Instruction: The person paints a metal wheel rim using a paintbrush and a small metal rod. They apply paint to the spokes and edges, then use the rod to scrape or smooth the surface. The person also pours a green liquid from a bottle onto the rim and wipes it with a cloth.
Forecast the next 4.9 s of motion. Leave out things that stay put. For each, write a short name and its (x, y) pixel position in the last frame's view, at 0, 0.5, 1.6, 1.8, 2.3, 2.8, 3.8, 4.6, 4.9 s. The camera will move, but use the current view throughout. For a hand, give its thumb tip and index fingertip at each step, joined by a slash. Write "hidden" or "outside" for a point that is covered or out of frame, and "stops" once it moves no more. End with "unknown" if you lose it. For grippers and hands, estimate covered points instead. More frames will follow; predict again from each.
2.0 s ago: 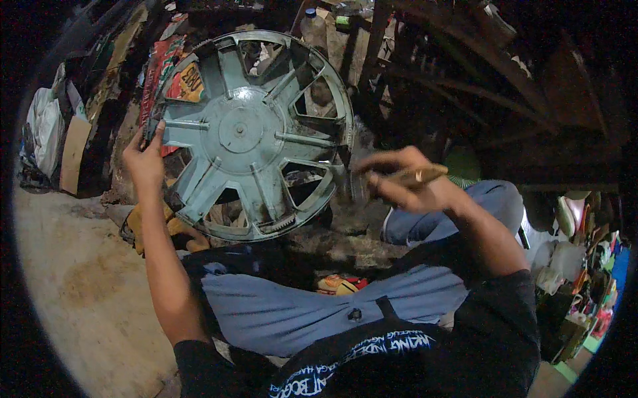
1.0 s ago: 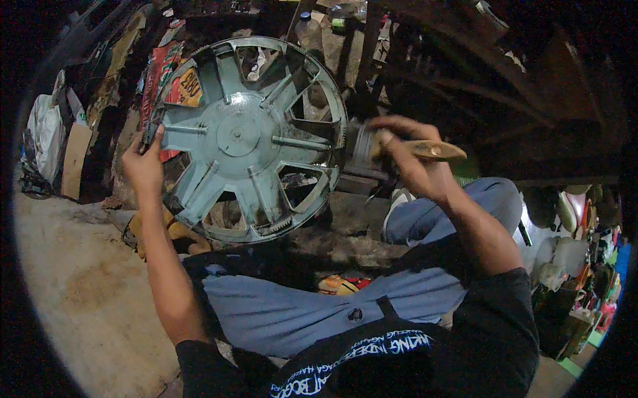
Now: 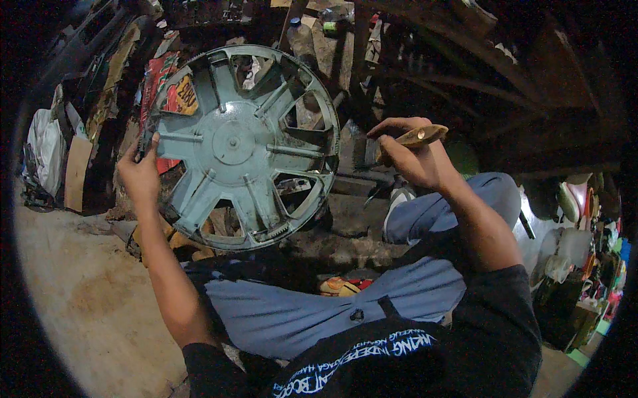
gray spoked wheel cover: (238, 144) (237, 143) (233, 142) (233, 142) (233, 141) (233, 141) (232, 140) (218, 100) (216, 100)
wooden-handled paintbrush: (393, 146) (393, 147) (383, 145) (378, 171) (376, 160) (387, 144) (386, 167) (466, 76) (399, 83)
left hand: (156, 135)/(151, 135) (153, 131)/(146, 132) (152, 133)/(144, 133) (151, 132)/(143, 134) (152, 132)/(145, 133) (152, 134)/(144, 139) (153, 131)/(148, 131) (133, 131)/(127, 129) (137, 134)/(128, 134)
right hand: (384, 143)/(378, 140) (380, 143)/(373, 133) (369, 138)/(361, 131) (355, 167)/(351, 152) (364, 152)/(358, 138) (377, 144)/(375, 128) (369, 164)/(354, 158) (476, 67)/(459, 51) (390, 72)/(383, 59)

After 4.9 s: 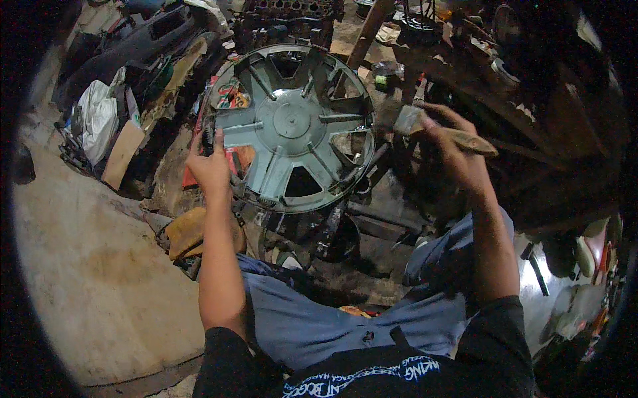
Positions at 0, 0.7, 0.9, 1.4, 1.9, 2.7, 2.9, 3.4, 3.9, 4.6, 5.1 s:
gray spoked wheel cover: (292, 124) (272, 118) (272, 119) (273, 123) (274, 121) (273, 122) stops
wooden-handled paintbrush: (435, 129) (355, 159) (347, 173) (336, 202) (336, 192) (283, 156) (267, 204) (272, 195) (282, 145) (291, 179) (357, 194)
left hand: (220, 131)/(209, 130) (203, 139)/(195, 140) (203, 139)/(194, 140) (202, 143)/(193, 141) (202, 146)/(191, 142) (204, 146)/(196, 144) stops
right hand: (429, 121)/(425, 112) (351, 162)/(347, 141) (337, 178)/(333, 160) (334, 203)/(317, 183) (334, 196)/(317, 175) (282, 170)/(283, 133) (265, 207)/(257, 184) (275, 192)/(260, 170) (283, 149)/(275, 123) (292, 189)/(281, 164) (353, 199)/(339, 183)

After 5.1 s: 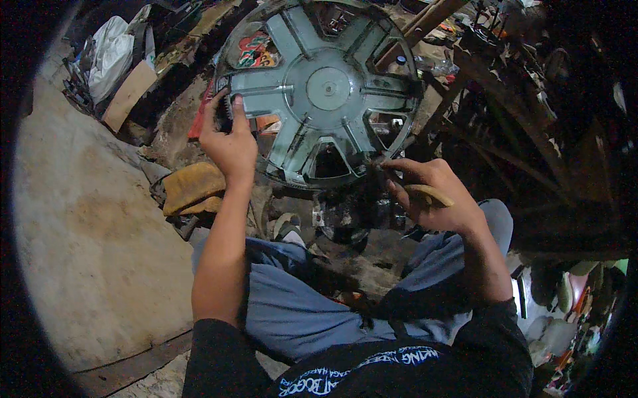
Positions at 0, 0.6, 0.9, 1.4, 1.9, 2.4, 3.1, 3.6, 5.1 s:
gray spoked wheel cover: (325, 91) (315, 113) (308, 118) (292, 124) (283, 123) (281, 119) (291, 119) (294, 115) (333, 115)
wooden-handled paintbrush: (406, 186) (400, 187) (371, 228) (365, 237) (377, 215) (358, 231) (371, 225) (410, 231) (402, 245)
left hand: (238, 100)/(228, 94) (247, 124)/(236, 124) (245, 142)/(235, 140) (241, 176)/(225, 181) (235, 183)/(225, 186) (234, 183)/(226, 185) (239, 180)/(233, 180) (254, 180)/(236, 185) (279, 175)/(245, 178)
right hand: (400, 191)/(389, 171) (397, 187)/(396, 162) (364, 220)/(366, 195) (361, 226)/(370, 201) (372, 212)/(379, 192) (350, 222)/(360, 198) (365, 221)/(367, 203) (411, 223)/(412, 203) (408, 230)/(407, 210)

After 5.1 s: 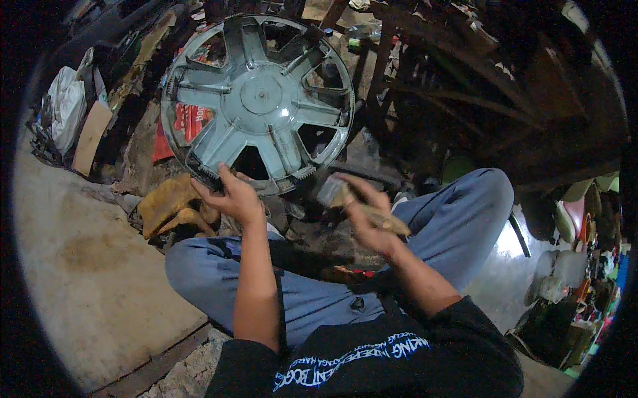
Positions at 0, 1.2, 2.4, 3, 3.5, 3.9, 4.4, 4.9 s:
wooden-handled paintbrush: (354, 202) (382, 161) (372, 175) (366, 176) (356, 194) (344, 210) (329, 223) (342, 217)
right hand: (354, 184)/(350, 165) (369, 161)/(367, 143) (363, 171)/(358, 156) (360, 178)/(356, 160) (353, 179)/(350, 160) (344, 194)/(338, 177) (334, 207)/(325, 191) (338, 200)/(326, 188)

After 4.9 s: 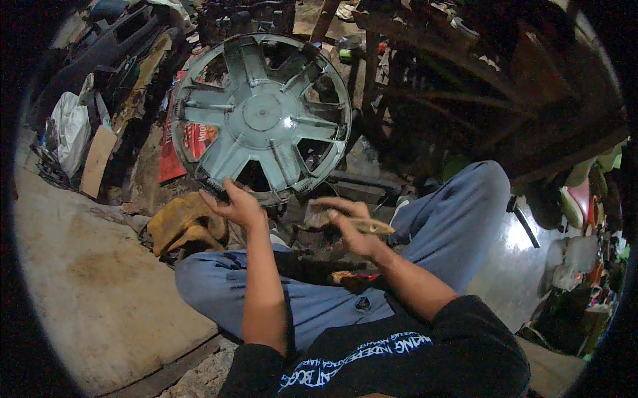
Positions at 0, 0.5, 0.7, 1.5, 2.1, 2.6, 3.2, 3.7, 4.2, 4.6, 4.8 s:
wooden-handled paintbrush: (342, 221) (342, 224) (362, 184) (362, 194) (338, 214) (340, 214) (354, 198) (362, 181) (372, 170) (366, 187) (363, 184)
left hand: (227, 180)/(205, 189) (217, 174)/(198, 179) (216, 174)/(199, 177) (216, 175)/(195, 182) stops
right hand: (336, 205)/(325, 195) (337, 203)/(328, 195) (361, 175)/(350, 166) (349, 191)/(350, 171) (340, 207)/(342, 185) (340, 204)/(337, 185) (344, 187)/(347, 167) (351, 180)/(355, 167) (355, 170)/(354, 170) (345, 184)/(349, 175) (347, 181)/(350, 177)

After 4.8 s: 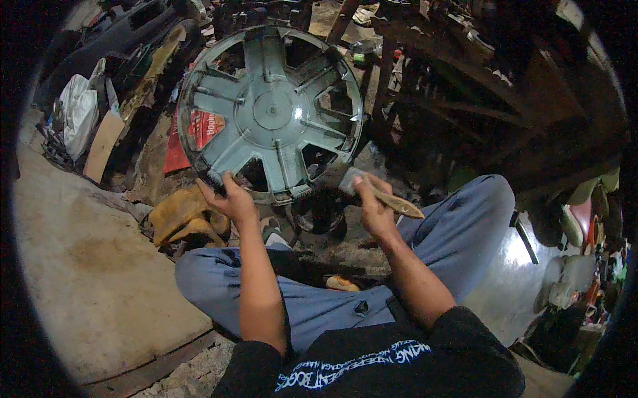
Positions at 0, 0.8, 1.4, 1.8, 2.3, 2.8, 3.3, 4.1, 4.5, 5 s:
gray spoked wheel cover: (272, 111) (271, 113) (271, 118) (272, 117) (273, 117) (273, 117) (277, 123) (282, 134) (284, 134) (279, 130)
wooden-handled paintbrush: (371, 190) (370, 185) (339, 219) (346, 206) (381, 179) (383, 181) (408, 173) (409, 160) (403, 175) (385, 183)
left hand: (225, 173)/(200, 177) (227, 174)/(201, 180) (226, 174)/(204, 180) (228, 174)/(204, 181) (229, 173)/(205, 178) (229, 174)/(203, 180) (225, 172)/(203, 173) (228, 168)/(214, 158) (227, 168)/(215, 160) (217, 171)/(194, 161)
right hand: (356, 185)/(358, 182) (357, 182)/(355, 174) (334, 204)/(332, 189) (338, 196)/(339, 183) (363, 176)/(366, 164) (366, 178)/(368, 167) (395, 163)/(395, 157) (397, 152)/(399, 160) (387, 168)/(389, 175) (369, 172)/(375, 181)

